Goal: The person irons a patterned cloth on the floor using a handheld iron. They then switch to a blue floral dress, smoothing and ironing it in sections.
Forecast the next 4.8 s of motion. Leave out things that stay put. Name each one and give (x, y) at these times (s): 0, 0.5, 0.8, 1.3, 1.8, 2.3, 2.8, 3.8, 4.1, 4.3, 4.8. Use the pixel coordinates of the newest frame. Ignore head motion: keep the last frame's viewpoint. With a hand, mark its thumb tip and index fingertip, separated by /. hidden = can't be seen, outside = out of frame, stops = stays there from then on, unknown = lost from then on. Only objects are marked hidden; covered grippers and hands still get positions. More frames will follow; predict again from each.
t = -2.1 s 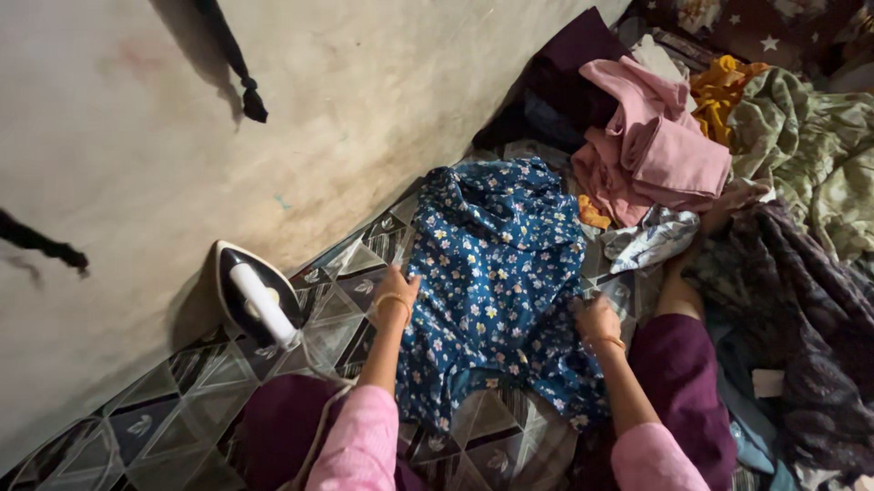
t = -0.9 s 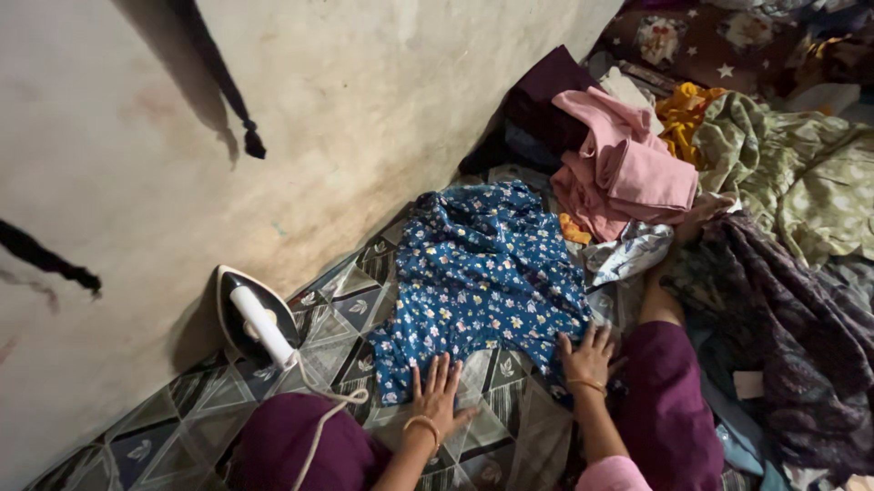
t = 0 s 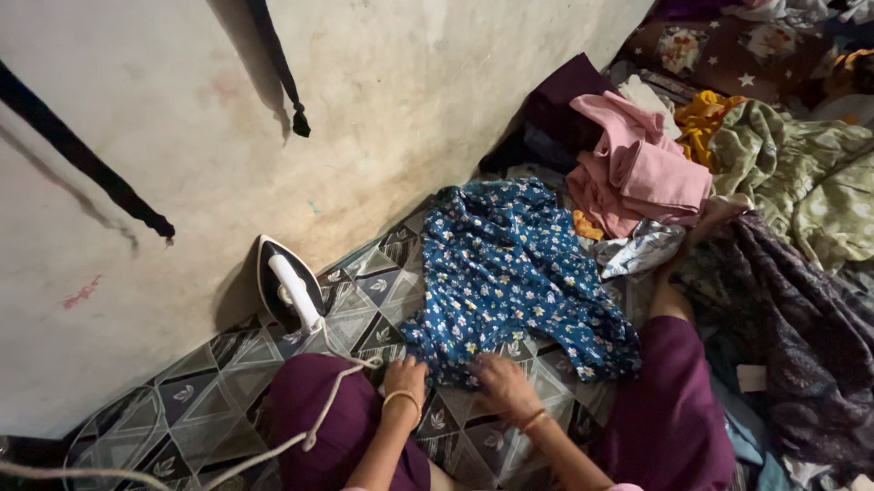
black and white iron: (291, 286) (291, 286) (291, 286) (291, 286) (291, 286) (291, 286) (291, 286) (291, 286) (291, 286) (291, 286) (307, 297)
left hand: (419, 380)/(423, 371) (427, 370)/(419, 372) (413, 344)/(400, 333) (409, 325)/(407, 312) (465, 344)/(451, 314) (467, 345)/(452, 314) (467, 348)/(449, 318) (486, 363)/(471, 319) (482, 420)/(484, 391) (351, 294)/(310, 290) (327, 291)/(311, 290)
right hand: (479, 389)/(473, 360) (478, 393)/(476, 388) (536, 351)/(540, 341) (534, 346)/(556, 327) (558, 320)/(587, 312) (573, 266)/(584, 262) (445, 318)/(438, 296) (570, 335)/(611, 324) (559, 342)/(603, 327) (547, 348)/(584, 331) (544, 353)/(572, 337)

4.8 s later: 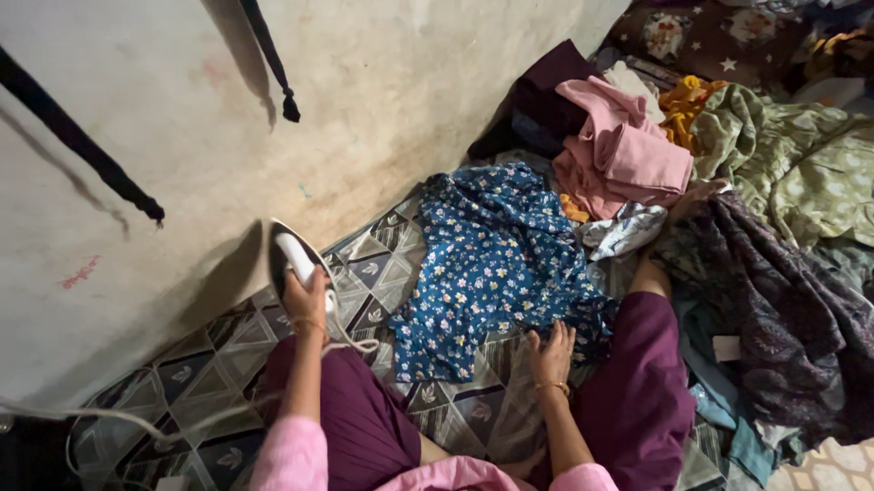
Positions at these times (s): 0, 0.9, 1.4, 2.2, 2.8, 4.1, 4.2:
blue floral dress: (494, 259) (494, 259) (496, 238) (493, 240) (495, 239) (500, 249) (501, 250)
black and white iron: (300, 271) (452, 339) (449, 335) (454, 329) (469, 327) (447, 328) (447, 340)
left hand: (320, 267)/(305, 265) (417, 293)/(405, 283) (436, 279)/(434, 264) (438, 292)/(428, 280) (435, 302)/(419, 299) (409, 319)/(403, 316) (415, 323)/(404, 315)
right hand: (531, 329)/(559, 314) (482, 330)/(493, 309) (440, 325)/(450, 306) (453, 309)/(455, 302) (470, 305)/(474, 301) (440, 306)/(438, 301) (441, 320)/(435, 317)

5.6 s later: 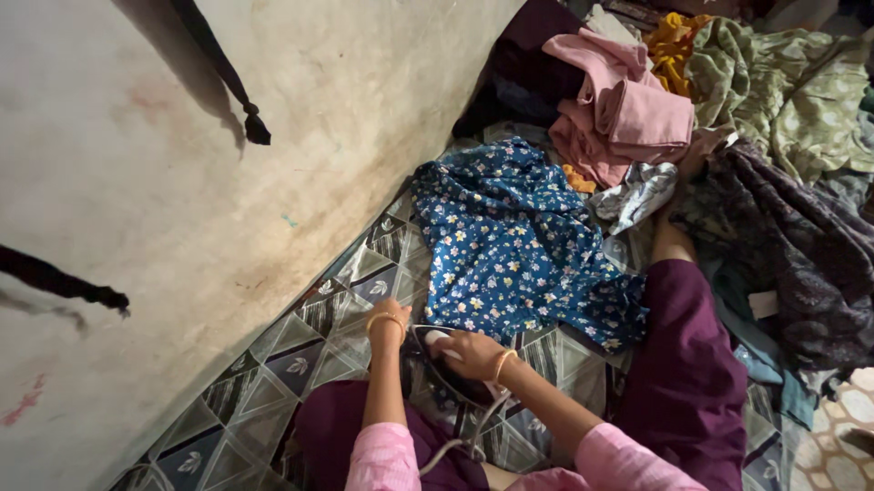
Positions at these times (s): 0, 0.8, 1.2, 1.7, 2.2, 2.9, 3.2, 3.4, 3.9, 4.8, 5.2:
black and white iron: (456, 363) (489, 396) (463, 378) (458, 375) (479, 358) (500, 305) (508, 361) (497, 325) (485, 346) (460, 299) (480, 359)
left hand: (410, 307)/(396, 313) (409, 331)/(394, 331) (412, 328)/(396, 329) (410, 326)/(396, 329) (408, 323)/(396, 327) (426, 295)/(402, 307) (427, 301)/(403, 312) (423, 288)/(410, 306) (435, 290)/(423, 297) (426, 281)/(419, 289) (430, 278)/(422, 289)
right hand: (447, 358)/(436, 353) (476, 403)/(459, 373) (455, 377)/(442, 352) (446, 366)/(431, 348) (472, 334)/(470, 311) (496, 276)/(501, 259) (501, 337)/(506, 315) (490, 299)/(496, 282) (475, 327)/(477, 303) (461, 285)/(463, 255) (473, 355)/(463, 319)

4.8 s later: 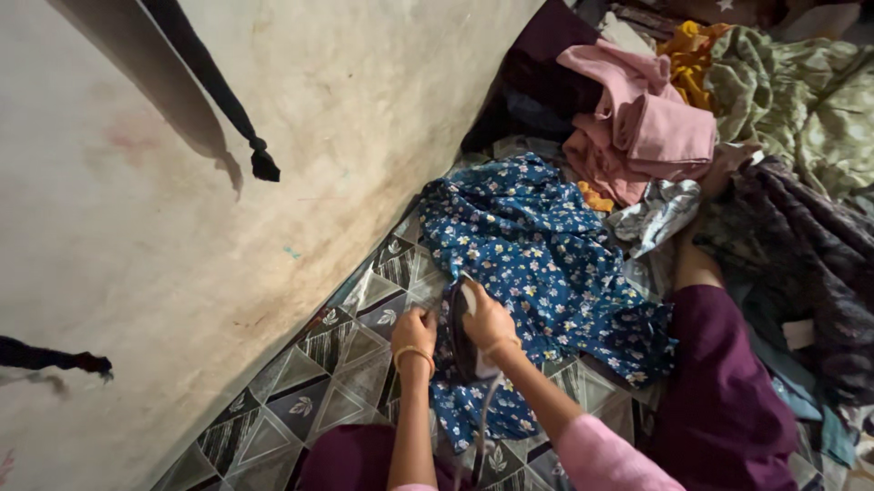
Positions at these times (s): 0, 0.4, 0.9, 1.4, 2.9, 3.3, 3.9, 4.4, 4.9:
blue floral dress: (527, 266) (526, 270) (518, 266) (520, 271) (517, 273) (487, 274) (482, 272) (485, 278) (462, 264)
black and white iron: (468, 329) (491, 395) (462, 343) (460, 354) (550, 371) (608, 373) (649, 357) (641, 321) (635, 327)
left hand: (433, 310)/(425, 317) (437, 307)/(429, 317) (418, 315)/(413, 320) (423, 311)/(416, 319) (436, 349)/(421, 350) (348, 328)/(333, 317) (513, 420)/(525, 409) (560, 297)/(546, 293) (539, 228)/(532, 219)
right hand: (469, 314)/(471, 282) (485, 390)/(473, 352) (460, 332)/(457, 298) (456, 342)/(445, 308) (548, 350)/(569, 321) (616, 352)/(630, 323) (661, 340)/(674, 314) (646, 308)/(658, 282) (633, 316)/(643, 290)

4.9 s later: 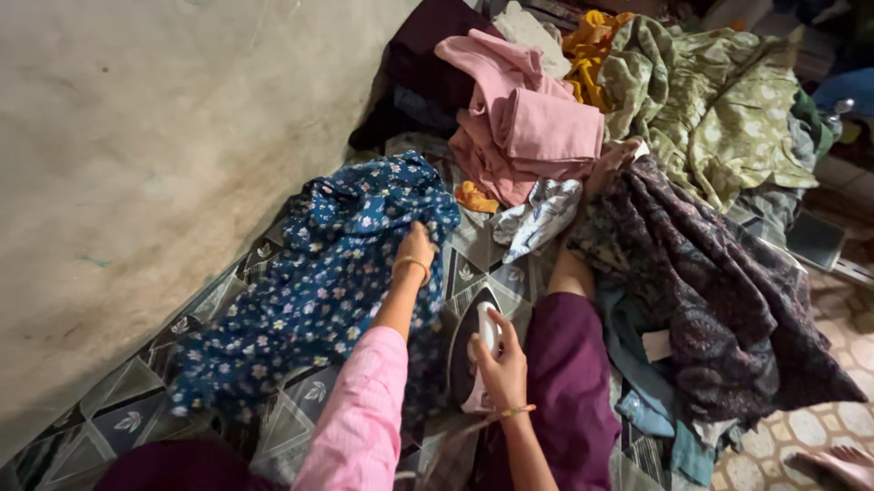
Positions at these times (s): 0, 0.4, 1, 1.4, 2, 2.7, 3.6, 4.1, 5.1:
black and white iron: (477, 349) (484, 349) (484, 357) (392, 383) (400, 409) (375, 318) (414, 382) (417, 317) (436, 393)
left hand: (426, 237)/(422, 227) (421, 341)/(413, 320) (420, 435)/(429, 417) outside/(373, 489) (310, 348)/(307, 324) (307, 341)/(291, 311) (357, 363)/(337, 333) stops
right hand: (474, 338)/(491, 310) (485, 339)/(501, 311) (487, 342)/(505, 309) (382, 350)/(396, 320) (404, 392)/(409, 358) (377, 305)/(384, 275) (424, 372)/(433, 339) (427, 304)/(437, 274) (447, 387)/(457, 353)

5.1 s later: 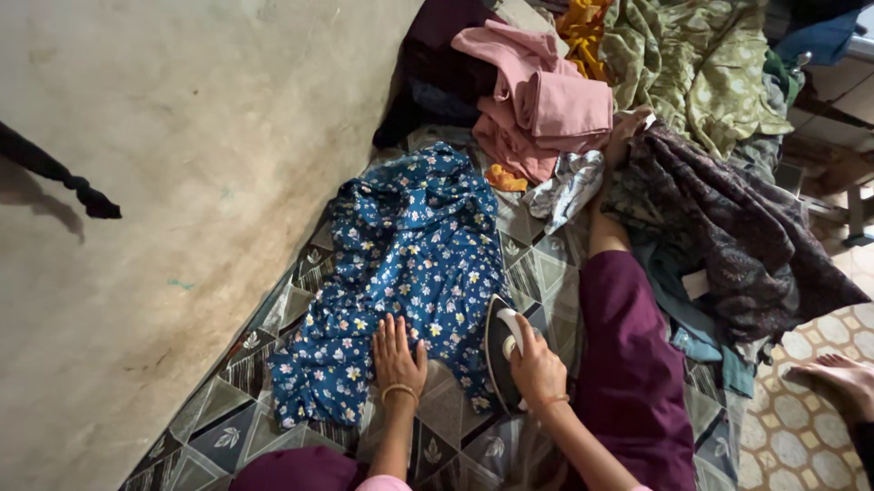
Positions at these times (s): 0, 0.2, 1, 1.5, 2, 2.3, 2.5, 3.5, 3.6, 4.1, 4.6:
blue floral dress: (410, 270) (410, 270) (410, 270) (410, 270) (410, 270) (410, 270) (410, 270) (410, 270) (407, 277) (425, 290) (427, 292)
black and white iron: (508, 355) (496, 307) (495, 285) (473, 317) (478, 364) (443, 290) (445, 313) (509, 363) (518, 355) (587, 315) (529, 332)
left hand: (421, 341)/(397, 317) (420, 339)/(397, 315) (421, 339)/(397, 315) (420, 338)/(396, 315) (419, 341)/(395, 316) (420, 339)/(394, 315) (422, 338)/(392, 314) (442, 352)/(413, 328) (472, 373)/(449, 341) (549, 398)/(547, 387) (367, 378)/(324, 355)
right hand: (517, 348)/(521, 315) (503, 294)/(508, 265) (499, 269)/(507, 242) (479, 307)/(484, 277) (485, 354)/(486, 317) (446, 280)/(449, 253) (447, 302)/(446, 271) (511, 335)/(519, 303) (525, 330)/(536, 298) (597, 300)/(620, 264) (526, 319)/(534, 285)

